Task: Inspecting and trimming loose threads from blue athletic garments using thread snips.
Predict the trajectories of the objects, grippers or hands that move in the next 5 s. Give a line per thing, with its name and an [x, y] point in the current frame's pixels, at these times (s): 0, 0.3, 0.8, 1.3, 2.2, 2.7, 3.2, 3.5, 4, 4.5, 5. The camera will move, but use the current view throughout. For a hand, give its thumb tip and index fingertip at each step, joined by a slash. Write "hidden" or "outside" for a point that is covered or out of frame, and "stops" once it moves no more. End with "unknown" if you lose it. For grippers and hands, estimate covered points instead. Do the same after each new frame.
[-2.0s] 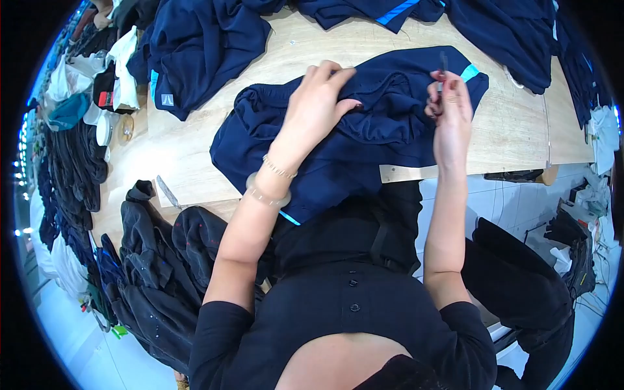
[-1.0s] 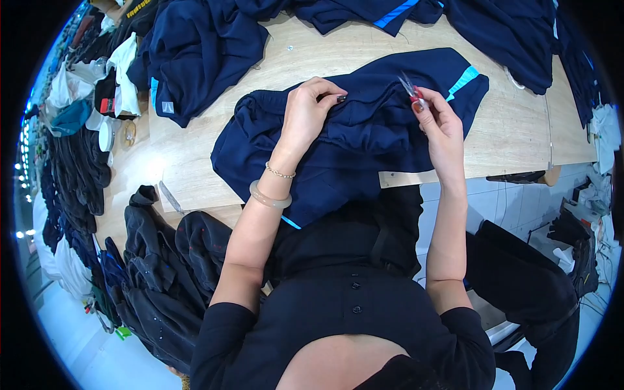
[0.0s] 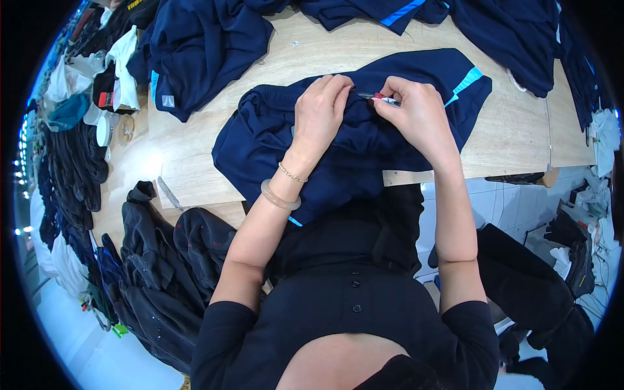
navy athletic shorts with turquoise stripes: [351, 134] [350, 132] [354, 129] [360, 130] [360, 123] [359, 124] [363, 124] [363, 124] [363, 122] stops
red-handled thread snips: [378, 97] [377, 96] [419, 58] [436, 98] [420, 120] [415, 118] [466, 118] [490, 130] [476, 136] [454, 154] [454, 157]
left hand: [348, 88]/[348, 85] [346, 87]/[346, 84] [329, 79]/[329, 84] [402, 92]/[406, 79] [391, 97]/[392, 95] [391, 101]/[393, 98] [328, 74]/[337, 68] [181, 119]/[172, 104] [431, 130]/[427, 127] [421, 129]/[419, 125] [423, 132]/[423, 129]
right hand: [379, 101]/[389, 101] [377, 100]/[388, 99] [424, 65]/[418, 62] [414, 100]/[424, 85] [425, 117]/[411, 131] [418, 117]/[406, 130] [469, 118]/[453, 121] [475, 125]/[470, 124] [463, 132]/[457, 127] [465, 149]/[440, 152] [463, 152]/[442, 156]

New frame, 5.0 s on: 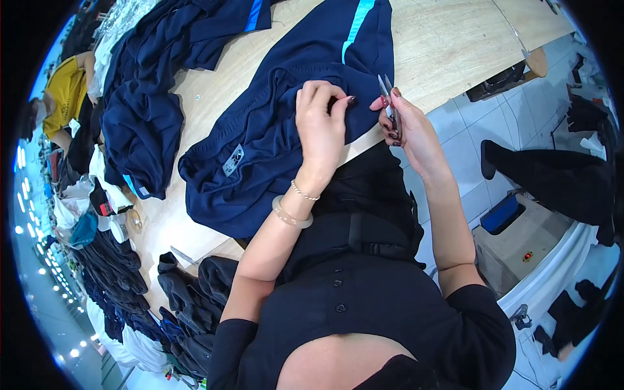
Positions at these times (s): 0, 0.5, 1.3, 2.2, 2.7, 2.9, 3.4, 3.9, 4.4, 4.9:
navy athletic shorts with turquoise stripes: [287, 121] [286, 122] [285, 123] [284, 121] [286, 119] [285, 119] [262, 137] [272, 142] [262, 146] [269, 144]
red-handled thread snips: [389, 103] [356, 125] [345, 117] [363, 102] [359, 108] [358, 108] [417, 70] [348, 64] [371, 42] [273, 83]
left hand: [342, 99]/[338, 97] [315, 86]/[315, 88] [316, 89]/[317, 91] [317, 95]/[315, 90] [323, 89]/[323, 86] [318, 89]/[321, 86] [265, 176]/[267, 175] [203, 152]/[195, 141] [187, 174]/[182, 165] [246, 120]/[240, 102]
right hand: [395, 92]/[376, 110] [357, 112]/[348, 136] [348, 105]/[340, 127] [368, 90]/[354, 112] [364, 97]/[353, 120] [362, 98]/[352, 120] [403, 71]/[396, 70] [333, 71]/[341, 59] [356, 40]/[364, 39] [269, 88]/[260, 78]

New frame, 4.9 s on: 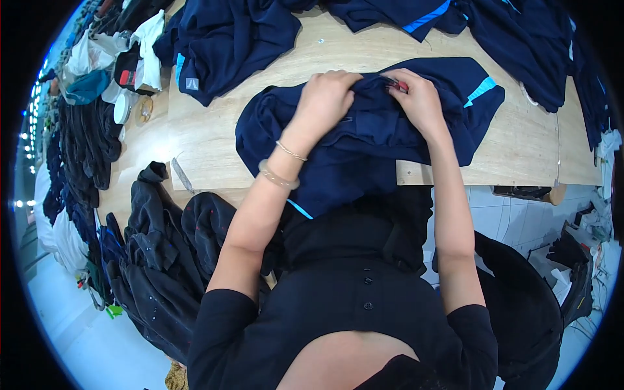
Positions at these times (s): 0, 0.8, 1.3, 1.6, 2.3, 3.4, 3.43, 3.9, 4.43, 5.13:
red-handled thread snips: [396, 85] [402, 76] [404, 76] [404, 74] [405, 77] [352, 83] [351, 83] [359, 82] [353, 95] [382, 69]
left hand: [352, 94]/[358, 76] [285, 36]/[298, 38] [321, 102]/[342, 73] [318, 93]/[326, 84] [324, 87]/[315, 90] [332, 99]/[342, 97] [332, 98]/[342, 97] [333, 101]/[340, 99] [337, 106]/[341, 106] [264, 91]/[263, 90]
right hand: [390, 85]/[388, 72] [391, 83]/[394, 75] [392, 83]/[395, 77] [393, 83]/[396, 78] [391, 82]/[398, 80] [347, 88]/[348, 89] [347, 90]/[348, 90] [355, 82]/[364, 92] [347, 96]/[361, 99] [360, 79]/[369, 83]

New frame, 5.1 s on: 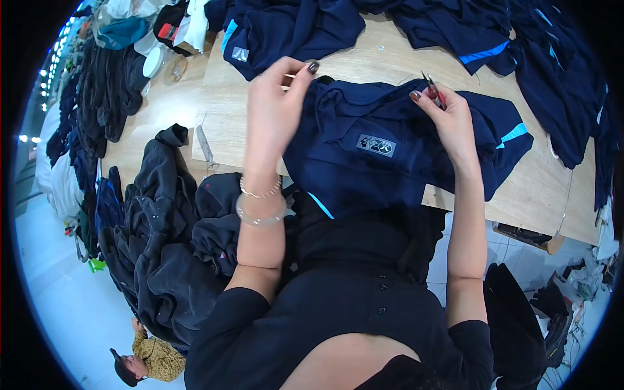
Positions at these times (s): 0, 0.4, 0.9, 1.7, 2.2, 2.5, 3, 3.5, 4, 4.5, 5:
navy athletic shorts with turquoise stripes: [395, 148] [394, 147] [392, 146] [393, 148] [392, 148] [394, 150] [410, 143] [414, 141] [410, 126] [403, 131] [414, 140]
red-handled thread snips: [434, 92] [337, 100] [372, 70] [362, 88] [359, 86] [376, 74] [516, 154] [481, 123] [530, 154] [533, 152] [537, 150]
left hand: [321, 82]/[318, 81] [330, 110]/[326, 86] [350, 100]/[346, 86] [322, 78]/[326, 79] [321, 78]/[323, 79] [290, 74]/[299, 76] [305, 82]/[314, 90] [331, 108]/[327, 116] [267, 55]/[280, 47] [274, 57]/[289, 50] [258, 57]/[280, 55]
right hand: [412, 95]/[418, 101] [344, 96]/[335, 84] [358, 83]/[360, 84] [364, 94]/[372, 88] [359, 90]/[369, 85] [381, 78]/[390, 70] [505, 146]/[497, 146] [469, 123]/[473, 141] [537, 132]/[534, 134] [537, 146]/[537, 148] [528, 141]/[524, 134]

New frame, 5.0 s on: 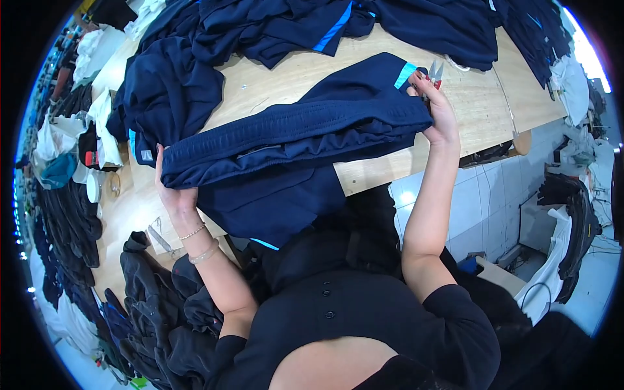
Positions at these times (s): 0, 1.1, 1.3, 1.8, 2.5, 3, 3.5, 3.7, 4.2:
navy athletic shorts with turquoise stripes: [297, 151] [283, 155] [296, 156] [299, 159] [187, 128] [295, 142] [302, 143] [300, 145] [287, 131]
red-handled thread snips: [433, 78] [429, 102] [405, 131] [404, 135] [418, 105] [427, 84] [389, 119] [378, 106] [401, 101]
left hand: [159, 151]/[173, 142] [174, 174]/[168, 174] [196, 187]/[192, 187] [201, 186]/[198, 188] unknown
right hand: [418, 77]/[412, 73] [412, 97]/[424, 100] [403, 125]/[408, 127] [400, 132]/[405, 133] outside [409, 89]/[412, 98] [376, 125]/[375, 128] [368, 112]/[366, 110] [380, 107]/[376, 96]

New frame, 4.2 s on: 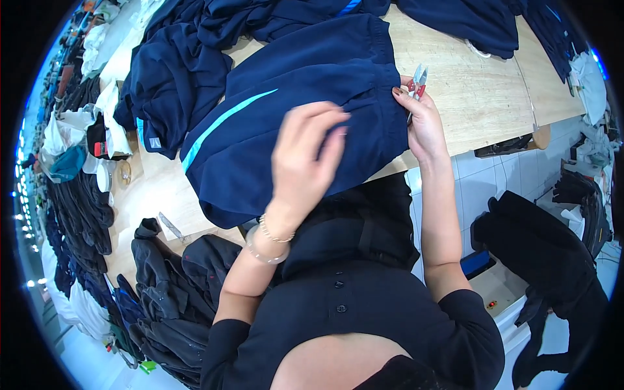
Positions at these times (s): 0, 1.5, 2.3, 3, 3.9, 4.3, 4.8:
navy athletic shorts with turquoise stripes: [297, 115] [298, 119] [302, 121] [284, 130] [287, 125] stops
red-handled thread snips: [418, 85] [390, 120] [424, 111] [336, 61] [322, 69] [307, 78] [306, 77]
left hand: [330, 129]/[334, 113] [357, 99]/[357, 100] [285, 142]/[283, 127] [303, 88]/[299, 84] [272, 78]/[275, 78] stops
right hand: [396, 90]/[392, 79] [381, 121]/[395, 121] [410, 113]/[418, 118] [327, 70]/[323, 71] [319, 74]/[325, 66] [307, 79]/[316, 74] [304, 80]/[314, 73]

